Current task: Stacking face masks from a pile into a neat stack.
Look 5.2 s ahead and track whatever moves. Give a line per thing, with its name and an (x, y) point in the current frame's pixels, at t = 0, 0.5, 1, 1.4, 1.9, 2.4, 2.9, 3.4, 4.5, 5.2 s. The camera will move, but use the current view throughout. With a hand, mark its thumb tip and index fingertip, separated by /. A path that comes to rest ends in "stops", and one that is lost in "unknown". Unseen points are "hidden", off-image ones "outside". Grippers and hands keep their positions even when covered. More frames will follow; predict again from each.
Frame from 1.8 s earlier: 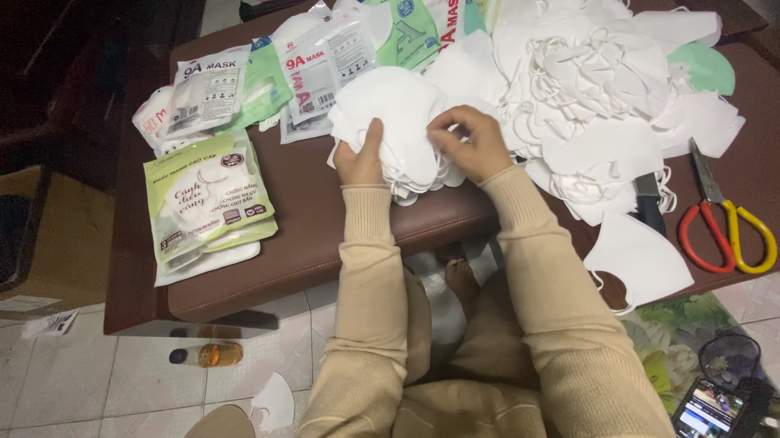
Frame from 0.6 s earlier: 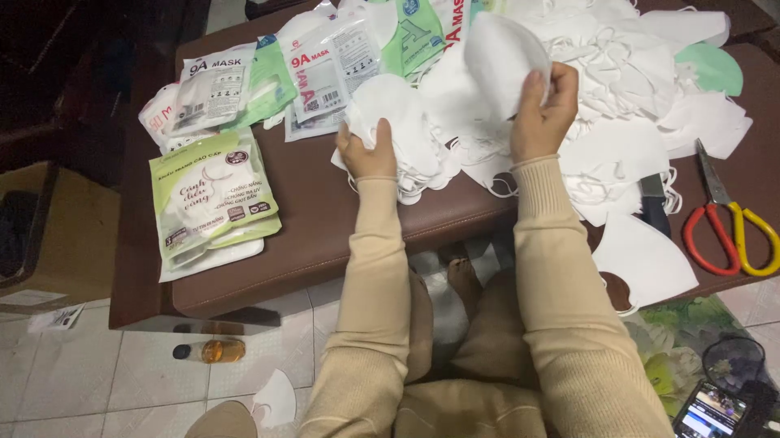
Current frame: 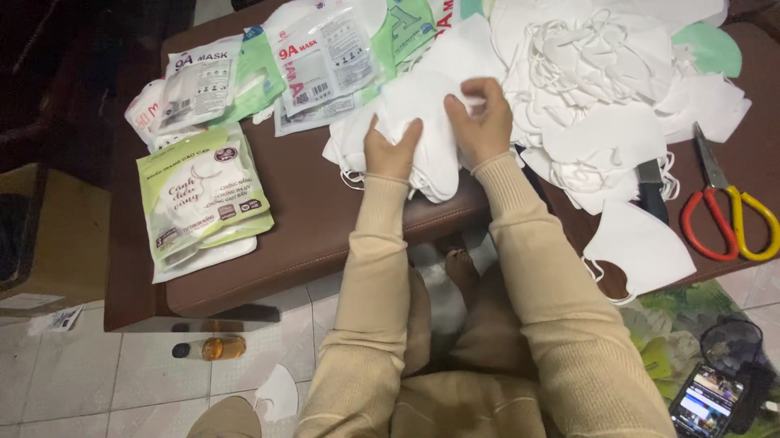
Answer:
stack of white face masks: (396, 136) (434, 113) (346, 98) (329, 117) (330, 129) (341, 117) (293, 116) (315, 124) (321, 120) (365, 103)
white face mask: hidden hidden hidden hidden (428, 118) (383, 89) hidden hidden hidden hidden
white face mask: hidden hidden hidden hidden hidden hidden (385, 127) (393, 70) hidden hidden
white face mask: hidden hidden hidden hidden hidden hidden hidden hidden (414, 90) (371, 81)
left hand: (420, 120)/(404, 106) (443, 113)/(423, 85) (325, 105)/(315, 106) (305, 113)/(309, 109) (321, 127)/(314, 117) (331, 97)/(336, 94) (271, 125)/(268, 131) (291, 123)/(288, 105) (294, 116)/(247, 95) (339, 78)/(335, 74)
right hand: (450, 99)/(461, 88) (466, 86)/(489, 57) (459, 101)/(466, 94) (438, 108)/(452, 84) (444, 88)/(448, 89) (423, 56)/(425, 55) (380, 131)/(396, 99) (415, 58)/(417, 62) (436, 59)/(441, 53) (414, 51)/(413, 50)

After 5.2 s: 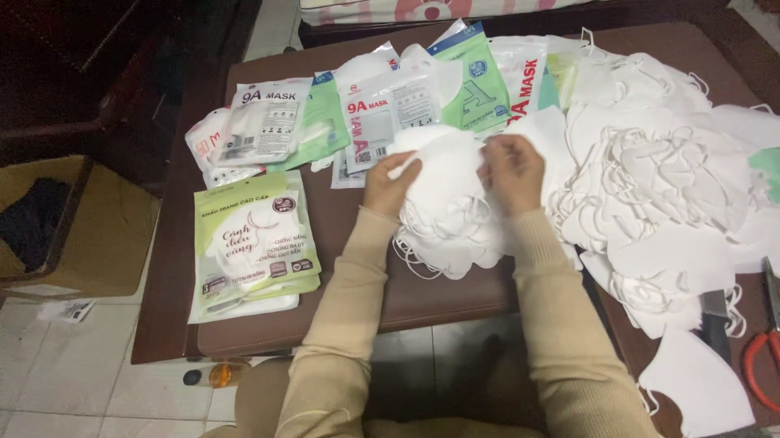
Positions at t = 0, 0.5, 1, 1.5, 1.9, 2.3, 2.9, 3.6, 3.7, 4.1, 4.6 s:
stack of white face masks: (436, 185) (423, 164) (412, 173) (377, 149) (407, 161) (408, 156) (391, 158) (397, 166) (397, 166) (409, 182) (410, 187)
white face mask: hidden (481, 180) (429, 153) hidden hidden hidden hidden hidden hidden hidden hidden
white face mask: hidden hidden hidden (449, 206) (501, 164) (523, 126) hidden hidden hidden hidden hidden
white face mask: hidden hidden hidden hidden hidden hidden hidden (476, 189) (476, 186) (477, 170) (442, 170)
left hand: (416, 160)/(412, 153) (391, 147)/(390, 147) (399, 151)/(398, 154) (345, 144)/(344, 146) (379, 144)/(378, 146) (386, 143)/(390, 144) (358, 150)/(356, 153) (370, 151)/(369, 152) (373, 153)/(371, 152) (395, 165)/(393, 165) (395, 164)/(406, 163)
right hand: (490, 143)/(489, 142) (478, 162)/(485, 150) (457, 138)/(456, 138) (435, 210)/(452, 183) (542, 154)/(539, 152) (574, 135)/(575, 137) (425, 219)/(453, 190) (475, 197)/(492, 178) (474, 196)/(489, 182) (504, 153)/(515, 161) (469, 157)/(475, 164)

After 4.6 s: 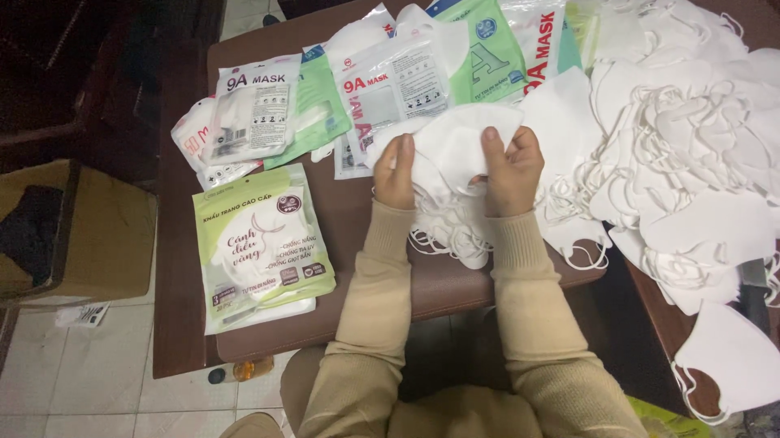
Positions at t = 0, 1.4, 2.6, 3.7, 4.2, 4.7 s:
stack of white face masks: (427, 164) (418, 153) (393, 150) (389, 152) (405, 157) (405, 160)
white face mask: hidden hidden (466, 130) (391, 146) hidden hidden
white face mask: hidden hidden hidden (473, 147) (471, 132) (407, 152)
left hand: (408, 141)/(420, 138) (392, 135)/(360, 112) (375, 144)/(327, 113) (369, 146)/(301, 118) (381, 144)/(384, 141) (379, 139)/(380, 139)
right hand: (491, 127)/(497, 134) (448, 149)/(454, 155) (517, 117)/(524, 115) (505, 139)/(508, 138) (523, 117)/(519, 121) (482, 149)/(511, 131)

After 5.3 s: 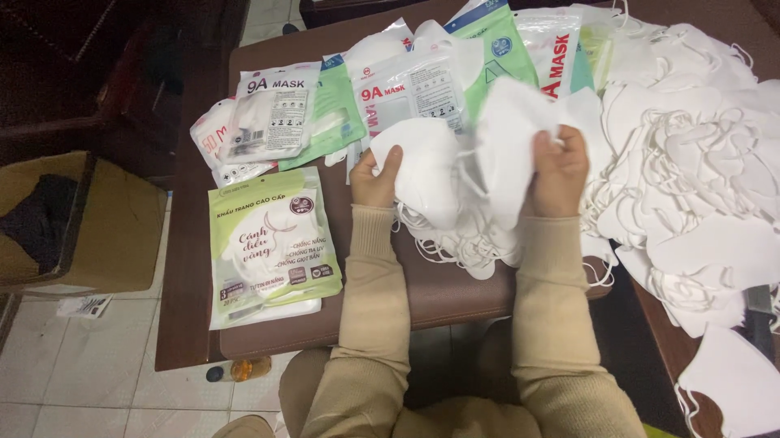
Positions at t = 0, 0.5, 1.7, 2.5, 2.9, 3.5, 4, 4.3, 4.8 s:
stack of white face masks: (420, 168) (418, 164) (411, 163) (410, 163) (421, 172) (418, 162) (441, 186) (442, 185) (428, 163)
white face mask: (512, 146) (418, 158) hidden hidden hidden hidden hidden hidden hidden
white face mask: hidden hidden (488, 170) (503, 121) (439, 158) hidden hidden hidden hidden
white face mask: hidden hidden hidden hidden hidden (523, 138) (454, 169) (449, 169) hidden
white face mask: hidden hidden hidden hidden hidden hidden hidden (514, 184) (519, 155)
left hand: (399, 146)/(397, 146) (394, 144)/(394, 149) (388, 141)/(387, 145) (389, 143)/(388, 144) (405, 148)/(401, 149) (395, 143)/(391, 144) (428, 160)/(420, 158) (426, 157)/(416, 152) (401, 144)/(395, 136)
right hand: (544, 130)/(551, 131) (479, 159)/(504, 145) (494, 175)/(509, 164) (555, 133)/(561, 134) (491, 154)/(508, 148) (557, 131)/(566, 128) (506, 152)/(524, 143) (528, 176)/(534, 170) (582, 131)/(590, 137)

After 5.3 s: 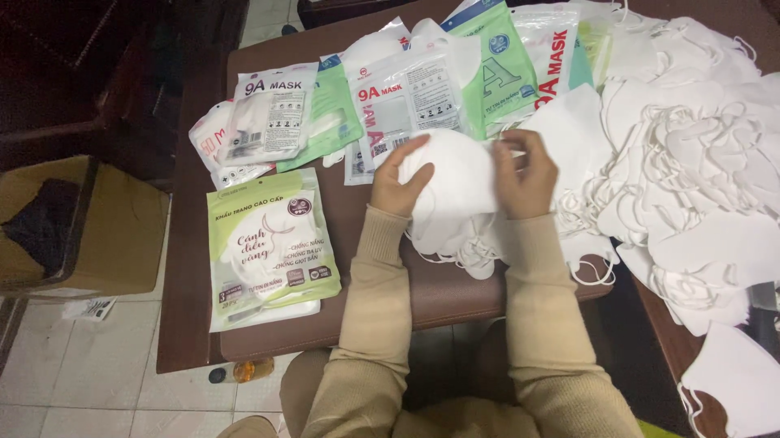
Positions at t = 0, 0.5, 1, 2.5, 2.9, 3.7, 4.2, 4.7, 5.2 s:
stack of white face masks: (441, 185) (430, 172) (425, 172) (429, 169) (431, 168) (436, 167) (428, 165) (432, 175) (420, 162)
white face mask: (451, 180) (434, 170) hidden hidden hidden hidden hidden hidden hidden
white face mask: hidden (504, 179) (513, 138) (432, 165) hidden hidden hidden hidden hidden
white face mask: hidden hidden hidden hidden (499, 182) (439, 164) (431, 159) hidden hidden
white face mask: hidden hidden hidden hidden hidden hidden (504, 201) (473, 163) (422, 158)
left hand: (431, 164)/(422, 136) (406, 155)/(406, 143) (399, 144)/(409, 141) (411, 158)/(403, 143) (412, 156)/(414, 142) (418, 152)/(428, 148) (402, 151)/(399, 137) (409, 151)/(421, 149) (397, 142)/(399, 148)
right hand: (498, 141)/(505, 134) (526, 163)/(530, 159) (572, 131)/(573, 125) (509, 146)/(524, 139) (520, 162)/(532, 161) (458, 157)/(472, 163) (505, 184)/(517, 174) (496, 144)/(508, 143) (490, 196)/(512, 165)

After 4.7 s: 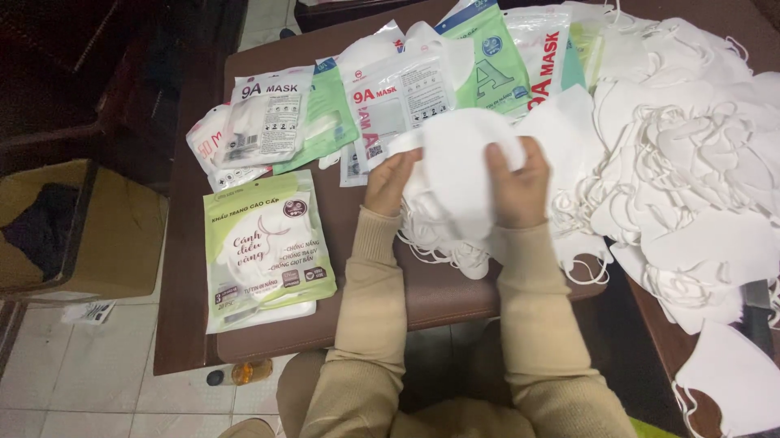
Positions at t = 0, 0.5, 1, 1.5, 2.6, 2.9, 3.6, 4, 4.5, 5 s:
stack of white face masks: (429, 176) (416, 163) (420, 165) (432, 174) (389, 150) (393, 151) (417, 158) (463, 181) (464, 178) (456, 175)
small pile of white face masks: (466, 243) (466, 243) (466, 243) (466, 243) (449, 219) (444, 214) (545, 159) (544, 162) (548, 154) (552, 147)
white face mask: (469, 164) (419, 159) hidden hidden hidden hidden hidden hidden hidden hidden
white face mask: hidden (497, 217) (532, 152) (456, 170) (392, 145) (395, 147) (420, 152) (463, 171) (464, 170) hidden
white face mask: hidden hidden hidden hidden hidden hidden hidden (544, 133) (539, 133) (460, 154)
left hand: (406, 152)/(417, 150) (393, 144)/(396, 149) (396, 144)/(400, 150) (404, 145)/(419, 159) (356, 139)/(362, 137) (357, 143)/(360, 137) (386, 147)/(392, 137) (442, 157)/(439, 156) (446, 160)/(439, 149) (456, 164)/(423, 132)
right hand: (492, 145)/(504, 143) (487, 196)/(509, 165) (573, 140)/(577, 133) (492, 146)/(493, 142) (444, 172)/(487, 133) (440, 187)/(484, 133) (583, 153)/(615, 132) (545, 158)/(608, 118) (567, 128)/(580, 126) (491, 147)/(501, 142)

